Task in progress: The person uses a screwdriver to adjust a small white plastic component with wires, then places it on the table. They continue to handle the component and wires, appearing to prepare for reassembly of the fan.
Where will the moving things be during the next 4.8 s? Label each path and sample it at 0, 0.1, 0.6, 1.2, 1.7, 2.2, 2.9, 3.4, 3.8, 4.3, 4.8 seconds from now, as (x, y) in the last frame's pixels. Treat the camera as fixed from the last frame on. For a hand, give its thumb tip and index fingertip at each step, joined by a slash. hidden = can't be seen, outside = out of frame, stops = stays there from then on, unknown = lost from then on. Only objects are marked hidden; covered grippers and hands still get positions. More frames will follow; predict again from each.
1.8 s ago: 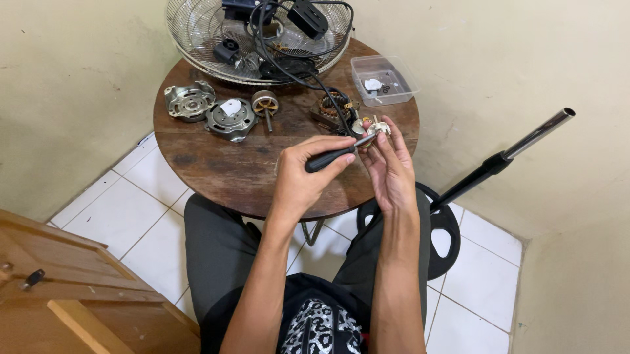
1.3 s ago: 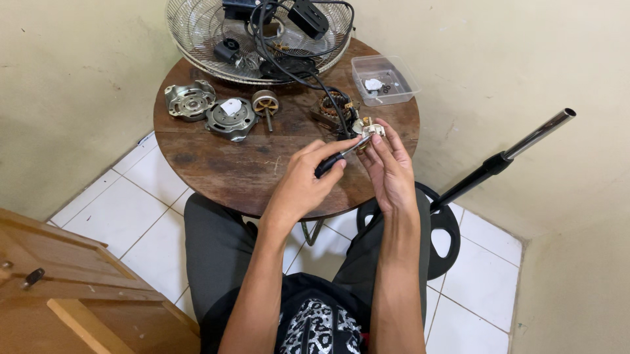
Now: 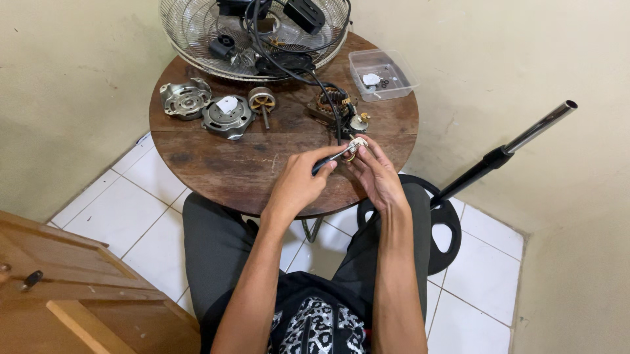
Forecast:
left hand: (338, 161)/(346, 141) (335, 166)/(346, 146) (344, 163)/(332, 167) (344, 159)/(334, 160) (338, 172)/(332, 164) (342, 165)/(340, 157) (337, 163)/(338, 166) (338, 168)/(342, 153) (342, 161)/(351, 154) (333, 164)/(342, 155) (343, 164)/(348, 148)
right hand: (363, 149)/(357, 136) (365, 150)/(358, 139) (368, 153)/(358, 147) (367, 151)/(358, 146) (366, 152)/(359, 144) (368, 153)/(359, 146) (366, 152)/(355, 145) (372, 150)/(359, 140) (376, 149)/(361, 142) (376, 151)/(364, 142) (369, 149)/(364, 143)

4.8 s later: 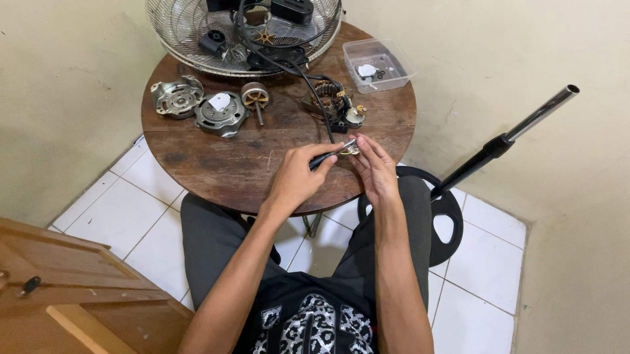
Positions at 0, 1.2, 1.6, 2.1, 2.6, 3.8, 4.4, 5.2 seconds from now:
left hand: (336, 158)/(341, 142) (327, 174)/(350, 151) (341, 165)/(347, 154) (337, 167)/(342, 152) (338, 165)/(343, 152) (341, 162)/(343, 155) (334, 168)/(338, 153) (335, 165)/(334, 162)
right hand: (364, 142)/(358, 136) (363, 143)/(359, 138) (366, 142)/(362, 134) (366, 144)/(363, 132) (372, 146)/(367, 141) (367, 148)/(356, 145) (366, 150)/(355, 148) (364, 151)/(352, 150)

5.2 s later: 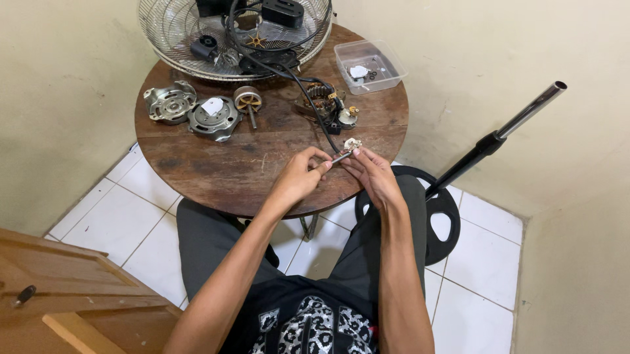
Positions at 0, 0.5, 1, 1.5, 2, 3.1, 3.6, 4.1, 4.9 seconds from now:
left hand: (329, 165)/(328, 162) (329, 160)/(326, 155) (321, 154)/(326, 153) (325, 166)/(325, 157) (325, 168)/(329, 158) (320, 175)/(330, 153) (333, 159)/(335, 153) (321, 164)/(325, 156) (328, 166)/(333, 155)
right hand: (358, 151)/(346, 149) (357, 150)/(348, 149) (363, 148)/(345, 148) (363, 147)/(348, 148) (365, 145)/(351, 145) (361, 145)/(354, 144) (360, 147)/(353, 143) (364, 145)/(351, 134) (359, 148)/(349, 139)

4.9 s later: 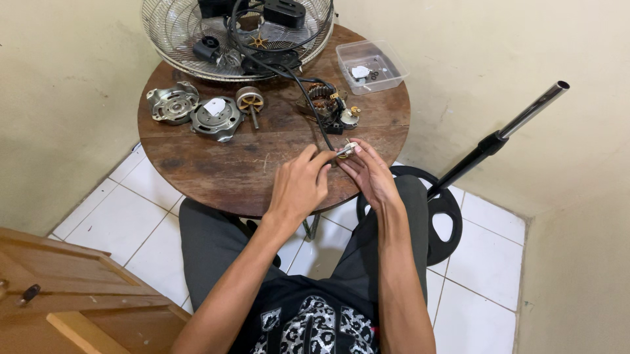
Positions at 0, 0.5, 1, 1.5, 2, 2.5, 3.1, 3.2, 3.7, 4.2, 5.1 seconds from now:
black-handled screwdriver: (335, 155) (329, 161) (336, 154) (327, 163) (331, 159) (322, 161) (327, 162) (327, 164) (334, 155) (328, 164) (333, 159)
left hand: (328, 166)/(333, 155) (326, 160)/(330, 158) (327, 167)/(334, 155) (330, 172)/(333, 155) (323, 169)/(339, 151) (331, 167)/(338, 151) (327, 170)/(340, 149) (325, 170)/(332, 157) (320, 167)/(333, 150) (330, 163)/(339, 161) (335, 168)/(347, 151)

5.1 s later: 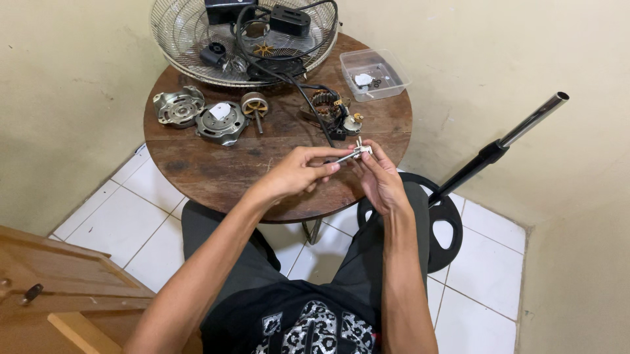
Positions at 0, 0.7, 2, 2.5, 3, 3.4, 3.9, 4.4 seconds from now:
black-handled screwdriver: (335, 162) (330, 156) (314, 158) (328, 153) (331, 153) (327, 152) (329, 158) (330, 159)
small white plastic switch with wires: (362, 150) (360, 146) (347, 147) (355, 136) (354, 136) (353, 133) (357, 134) (360, 135)
left hand: (337, 170)/(348, 154) (324, 168)/(350, 149) (318, 150)/(334, 143) (334, 156)/(340, 144) (333, 155)/(327, 156) (338, 153)/(329, 151) (336, 165)/(338, 148) (336, 168)/(337, 151)
right hand: (366, 152)/(362, 143) (364, 147)/(359, 136) (354, 154)/(347, 135) (363, 143)/(360, 129) (360, 143)/(358, 122) (360, 141)/(356, 121) (364, 140)/(360, 123) (369, 141)/(358, 135)

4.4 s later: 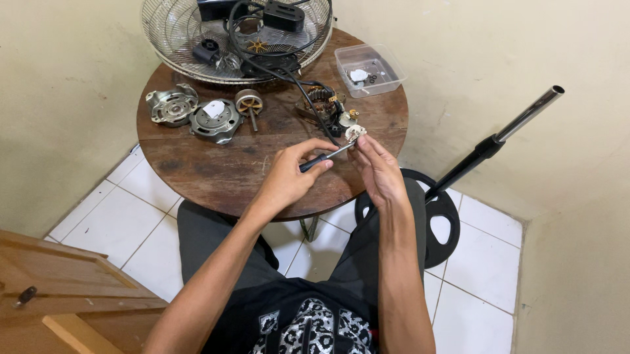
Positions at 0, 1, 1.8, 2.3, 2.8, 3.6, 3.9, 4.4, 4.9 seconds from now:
black-handled screwdriver: (325, 157) (323, 155) (326, 154) (329, 151) (314, 147) (307, 152) (308, 152) (313, 150) (314, 160)
small white plastic switch with wires: (355, 133) (353, 132) (354, 132) (350, 136) (350, 140) (326, 153) (326, 155) (334, 151) (341, 146)
left hand: (331, 166)/(333, 149) (331, 155)/(333, 143) (329, 161)/(331, 149) (317, 165)/(331, 151) (314, 157)/(311, 145) (324, 164)/(322, 143) (323, 165)/(319, 146) (313, 155)/(320, 147) (320, 159)/(328, 144)
right hand: (365, 138)/(353, 133) (361, 140)/(350, 137) (360, 140)/(348, 139) (357, 143)/(349, 141) (358, 146)/(352, 134) (335, 156)/(329, 142) (334, 161)/(327, 145) (343, 151)/(337, 153) (348, 151)/(348, 135)

